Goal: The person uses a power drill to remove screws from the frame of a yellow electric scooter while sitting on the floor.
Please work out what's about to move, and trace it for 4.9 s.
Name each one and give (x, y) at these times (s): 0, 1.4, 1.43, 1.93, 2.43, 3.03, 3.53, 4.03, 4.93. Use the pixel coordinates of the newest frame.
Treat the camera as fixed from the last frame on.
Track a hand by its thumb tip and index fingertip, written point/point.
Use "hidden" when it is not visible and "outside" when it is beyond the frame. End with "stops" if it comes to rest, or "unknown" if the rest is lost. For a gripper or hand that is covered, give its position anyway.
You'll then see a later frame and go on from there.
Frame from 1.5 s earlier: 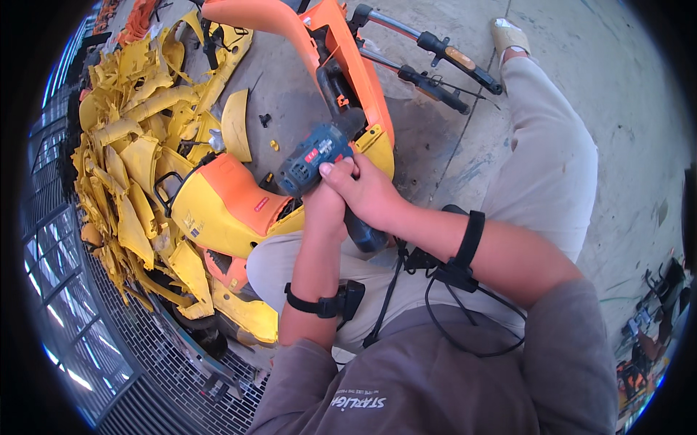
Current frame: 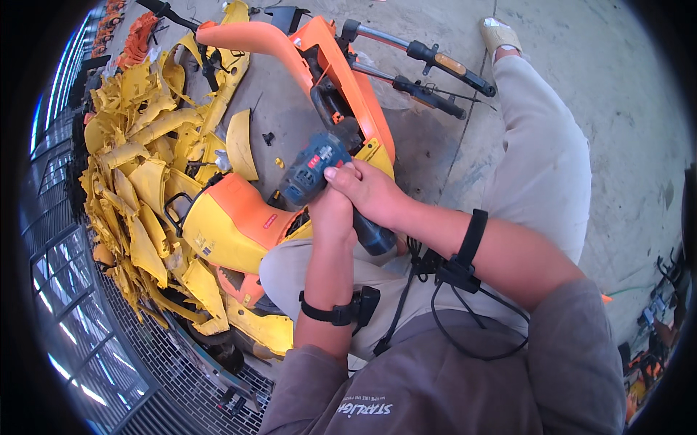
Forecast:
blue cordless power drill: (318, 165) (326, 159) (327, 159) (322, 196) (318, 190) (310, 169) (319, 183) (307, 167) (305, 181)
left hand: (349, 169)/(346, 165) (354, 161)/(349, 153) (354, 162)/(349, 154) (351, 193)/(348, 190) (341, 192)/(342, 195) (332, 181)/(332, 182) (337, 190)/(338, 191) (325, 178)/(329, 184) (320, 191)/(322, 193)
right hand: (328, 174)/(337, 183) (345, 161)/(331, 182) (346, 162)/(331, 183) (334, 202)/(336, 210) (318, 207)/(343, 203) (307, 194)/(338, 186) (312, 205)/(345, 195) (300, 193)/(333, 183) (293, 210)/(328, 200)

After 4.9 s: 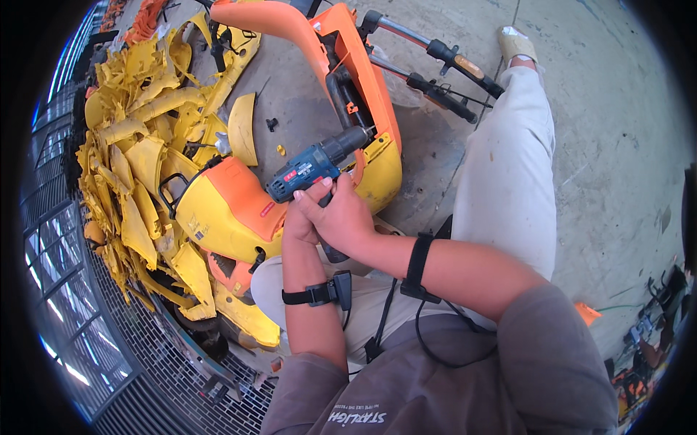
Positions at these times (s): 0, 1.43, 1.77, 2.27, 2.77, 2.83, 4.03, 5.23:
blue cordless power drill: (313, 169) (303, 145) (307, 148) (314, 144) (307, 138) (301, 130) (311, 137) (303, 128)
left hand: (327, 180)/(329, 183) (320, 158)/(323, 165) (325, 157)/(328, 161) (325, 154)/(328, 157) (322, 144)/(325, 149) (319, 142)/(322, 147) stops
right hand: (298, 198)/(334, 191) (292, 175)/(331, 169) (294, 176)/(333, 168) (299, 172)/(336, 162) (297, 164)/(332, 158) (291, 157)/(327, 151) (298, 163)/(334, 159) (290, 157)/(327, 151)

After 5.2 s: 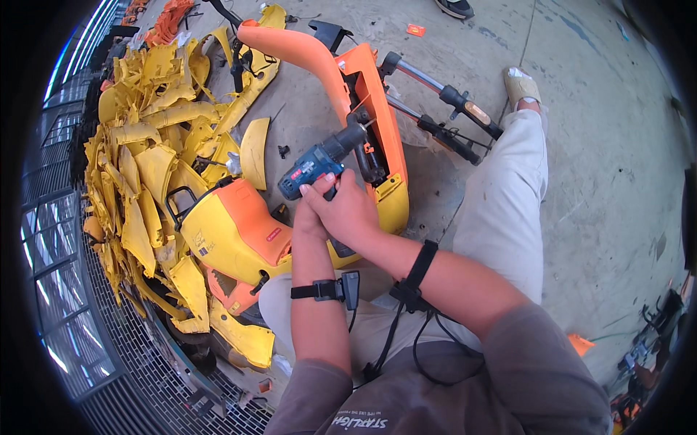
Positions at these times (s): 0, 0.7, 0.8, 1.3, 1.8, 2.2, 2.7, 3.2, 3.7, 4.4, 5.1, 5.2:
blue cordless power drill: (319, 163) (313, 171) (314, 170) (326, 178) (341, 192) (350, 225) (359, 239) (360, 210) (338, 185) (329, 170) (331, 174) (335, 181)
right hand: (307, 191)/(340, 188) (301, 198)/(336, 192) (302, 197)/(337, 192) (310, 206)/(347, 199) (338, 224)/(364, 206) (407, 238)/(416, 210) (414, 233)/(412, 218) (433, 217)/(429, 175) (408, 182)/(405, 166) (390, 151)/(392, 147) (400, 160)/(407, 155) (402, 168)/(409, 163)

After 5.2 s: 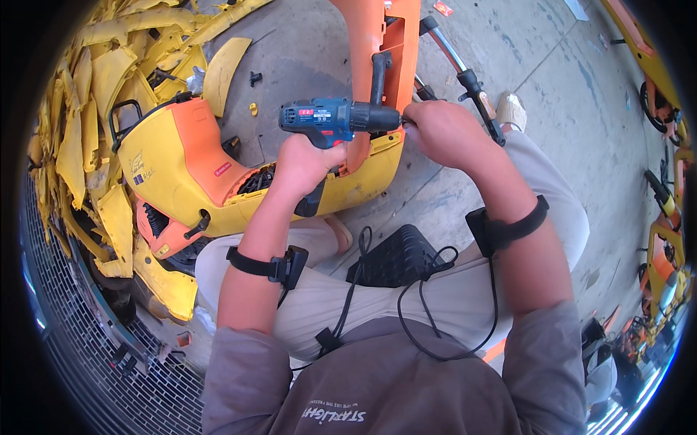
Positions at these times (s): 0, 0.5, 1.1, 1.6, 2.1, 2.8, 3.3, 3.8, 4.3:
blue cordless power drill: (329, 120) (320, 96) (322, 98) (321, 124) (321, 120) (322, 119) (319, 108) (319, 113) (321, 116)
left hand: (344, 149)/(335, 144) (335, 126)/(331, 121) (334, 129)/(329, 123) (334, 153)/(325, 149) (332, 149)/(326, 144) (335, 145)/(333, 144) (331, 138)/(326, 141) (329, 142)/(325, 145) (329, 143)/(325, 145)
right hand: (412, 129)/(419, 126) (413, 100)/(417, 99) (409, 103)/(416, 101) (415, 135)/(415, 136) (405, 134)/(410, 134) (399, 126)/(406, 125) (401, 119)/(408, 119) (408, 127)/(410, 128) (398, 127)/(403, 126)

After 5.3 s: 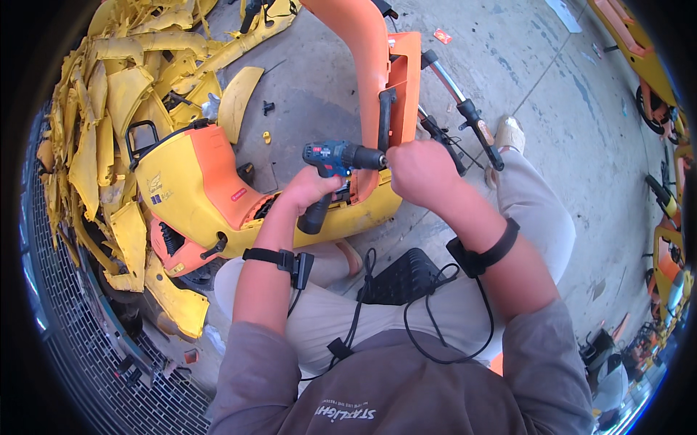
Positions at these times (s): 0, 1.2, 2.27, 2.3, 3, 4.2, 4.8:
blue cordless power drill: (335, 159) (338, 119) (341, 141) (340, 140) (340, 143) (328, 105) (328, 119)
left hand: (343, 180)/(340, 181) (347, 144)/(345, 148) (351, 161)/(351, 162) (351, 162)/(351, 164) (353, 162)/(351, 167) (337, 135)/(328, 133) (334, 149)/(325, 141)
right hand: (402, 169)/(405, 169) (401, 119)/(404, 121) (404, 135)/(410, 137) (404, 138)/(410, 139) (402, 136)/(408, 138) (408, 117)/(408, 115) (405, 136)/(405, 136)

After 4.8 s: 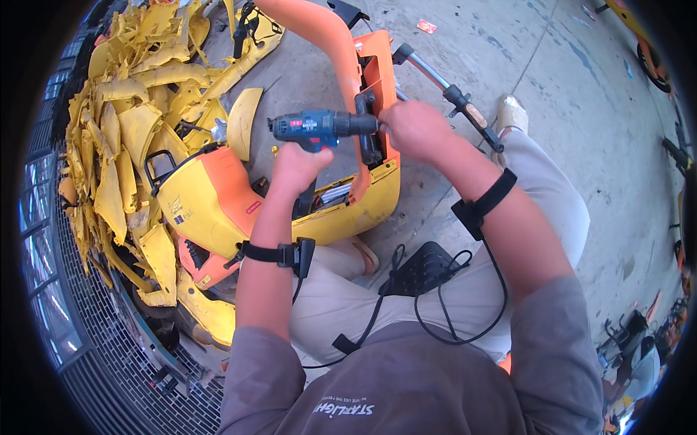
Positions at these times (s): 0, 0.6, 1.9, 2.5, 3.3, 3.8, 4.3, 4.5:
blue cordless power drill: (316, 128) (318, 111) (310, 105) (313, 119) (314, 110) (317, 118) (322, 119) (315, 147)
left hand: (326, 155)/(319, 148) (330, 137)/(322, 136) (319, 133)/(311, 130) (321, 144)/(311, 136) (328, 138)/(310, 135) (330, 146)/(311, 141) (335, 148)/(315, 140) (327, 168)/(310, 161)
right hand: (390, 132)/(391, 132) (395, 117)/(397, 116) (384, 109)/(388, 111) (386, 130)/(391, 129) (391, 118)/(389, 117) (393, 126)/(389, 126) (392, 129)/(392, 127) (389, 148)/(387, 145)

